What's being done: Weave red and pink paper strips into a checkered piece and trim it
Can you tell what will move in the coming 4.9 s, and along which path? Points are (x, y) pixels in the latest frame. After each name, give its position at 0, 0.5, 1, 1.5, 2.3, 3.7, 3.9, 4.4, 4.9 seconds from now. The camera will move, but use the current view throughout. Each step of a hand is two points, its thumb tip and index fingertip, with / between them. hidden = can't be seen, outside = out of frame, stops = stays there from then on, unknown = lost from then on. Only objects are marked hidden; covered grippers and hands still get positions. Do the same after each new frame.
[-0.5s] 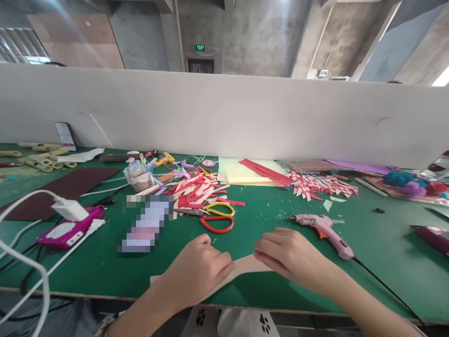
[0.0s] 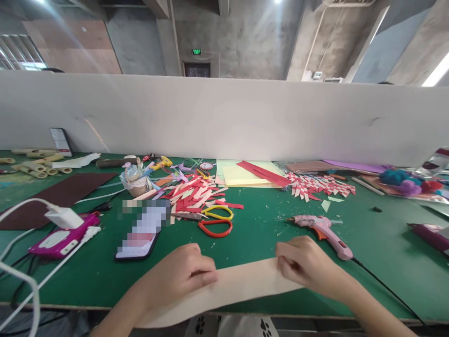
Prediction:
wide pale pink paper strip: (228, 286) (229, 285) (239, 279) (233, 264) (234, 264) (243, 270) (240, 265) (235, 268) (229, 262)
left hand: (216, 273)/(195, 293) (228, 277)/(214, 299) (231, 231)/(232, 215) (233, 206)/(234, 202) (231, 210)/(234, 213) (228, 200)/(228, 212) (233, 206)/(237, 213) (237, 215)/(235, 224) (231, 206)/(227, 219)
right hand: (286, 256)/(291, 270) (260, 271)/(250, 270) (250, 250)/(238, 260) (233, 211)/(238, 213) (243, 205)/(249, 217) (238, 208)/(242, 224) (245, 203)/(247, 218) (238, 213)/(240, 221) (237, 208)/(242, 224)

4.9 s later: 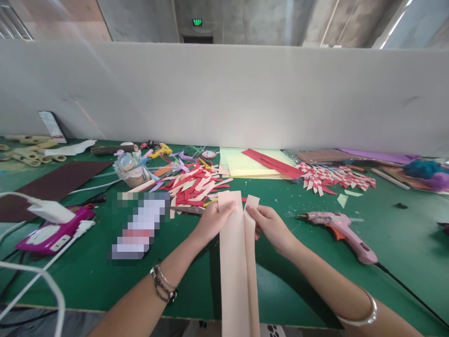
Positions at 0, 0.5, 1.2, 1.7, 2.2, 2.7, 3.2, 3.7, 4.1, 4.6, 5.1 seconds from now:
wide pale pink paper strip: (235, 267) (242, 267) (240, 265) (242, 263) (246, 260) (243, 258) (242, 254) (240, 253) (241, 250) (233, 244) (238, 241)
narrow pale pink paper strip: hidden hidden (257, 265) (256, 265) (264, 260) (262, 260) (263, 260) (261, 255) (256, 247) (248, 247) (253, 241)
left hand: (236, 201)/(232, 216) (237, 203)/(231, 216) (233, 198)/(229, 210) (228, 196)/(225, 211) (237, 205)/(236, 212) (231, 198)/(226, 211) (233, 201)/(230, 214) (232, 196)/(219, 212) (227, 194)/(216, 209) (237, 204)/(232, 218) (234, 201)/(225, 216)
right hand: (244, 205)/(250, 223) (243, 210)/(246, 222) (241, 210)/(246, 229) (237, 216)/(237, 227) (244, 211)/(243, 226) (242, 209)/(243, 228) (247, 203)/(242, 222) (246, 204)/(246, 224) (244, 208)/(244, 224) stops

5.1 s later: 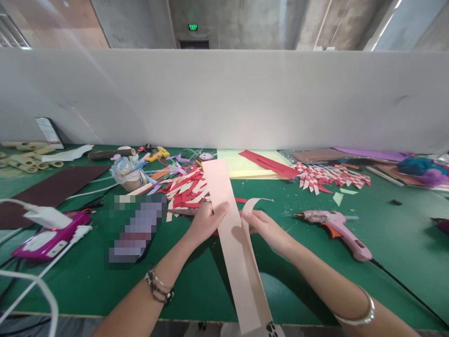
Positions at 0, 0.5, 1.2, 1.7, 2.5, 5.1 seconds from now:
wide pale pink paper strip: (234, 242) (235, 244) (236, 234) (230, 221) (227, 212) (232, 240)
narrow pale pink paper strip: (248, 242) (253, 242) (254, 234) (249, 218) (251, 205) (238, 151)
left hand: (230, 202)/(222, 217) (232, 206)/(227, 216) (237, 212)/(233, 222) (229, 203)/(222, 217) (231, 204)/(228, 208) (235, 267)/(242, 250)
right hand: (238, 210)/(241, 227) (240, 207)/(245, 227) (242, 205)/(240, 227) (241, 207)/(239, 223) (242, 205)/(241, 225) (244, 145)/(235, 150)

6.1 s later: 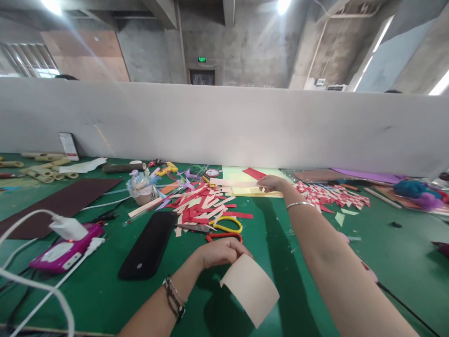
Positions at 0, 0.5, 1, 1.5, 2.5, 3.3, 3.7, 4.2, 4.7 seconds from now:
wide pale pink paper strip: (248, 284) (253, 255) (260, 252) (264, 280) (262, 280) (256, 280) (261, 279) (255, 280) (258, 277)
narrow pale pink paper strip: (240, 184) (257, 191) stops
left hand: (234, 264)/(238, 268) (236, 245)/(246, 243) (242, 269)/(246, 225) (235, 286)/(241, 284) (236, 272)/(223, 286) (213, 272)/(209, 281) (266, 319)/(266, 281) outside/(228, 283) outside/(222, 285)
right hand: (255, 183)/(256, 185) (253, 234)/(249, 207) (299, 254)/(282, 253) (278, 285)/(274, 286) (267, 274)/(277, 283) (268, 270)/(278, 282) (267, 272)/(277, 282) (268, 272)/(277, 281) (238, 274)/(244, 274)

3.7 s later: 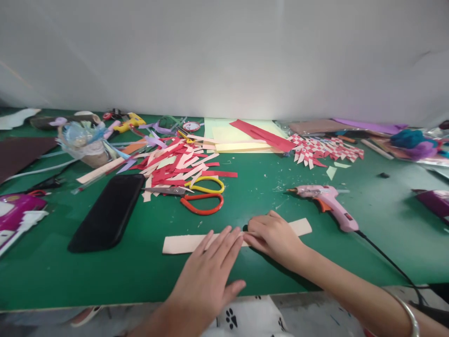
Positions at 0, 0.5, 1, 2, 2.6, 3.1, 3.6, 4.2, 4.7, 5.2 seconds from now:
wide pale pink paper strip: (239, 239) (232, 241) (235, 238) (249, 238) (252, 234) (247, 240) (239, 241) (238, 241) (234, 243) (230, 242)
left hand: (239, 276)/(243, 241) (196, 310)/(199, 249) (190, 314)/(193, 252) (219, 311)/(213, 246) (203, 307)/(204, 248) (197, 274)/(201, 254) (225, 249)/(225, 252) (223, 251)/(221, 254) (207, 261)/(208, 262) (203, 253)/(191, 265)
right hand: (245, 232)/(255, 239) (246, 231)/(255, 238) (213, 237)/(220, 236) (275, 256)/(272, 222) (289, 269)/(289, 231) (295, 265)/(295, 232) (255, 244)/(246, 245) (243, 247)/(240, 250) (238, 256)/(239, 257) (239, 243)/(243, 249)

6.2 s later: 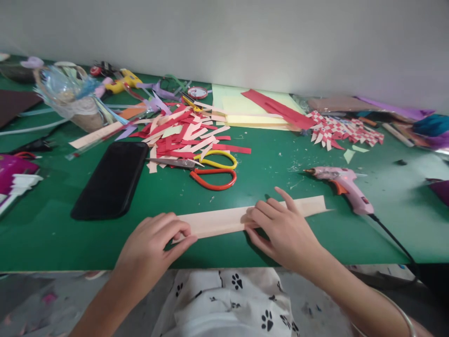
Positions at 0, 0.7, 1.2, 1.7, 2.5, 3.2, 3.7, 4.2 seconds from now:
wide pale pink paper strip: (239, 219) (235, 216) (238, 212) (234, 219) (287, 254) (228, 214) (216, 235) (243, 225)
left hand: (195, 233)/(187, 239) (196, 221)/(195, 219) (212, 274)/(215, 227) (182, 272)/(188, 246) (230, 262)/(210, 278) (154, 224)/(137, 242) (190, 221)/(204, 208) (198, 207)/(190, 228)
right hand: (248, 223)/(247, 226) (233, 214)/(235, 219) (236, 256)/(224, 215) (272, 231)/(265, 212) (256, 249)/(256, 257) (360, 184)/(339, 191) (262, 218)/(270, 233) (283, 217)/(301, 234)

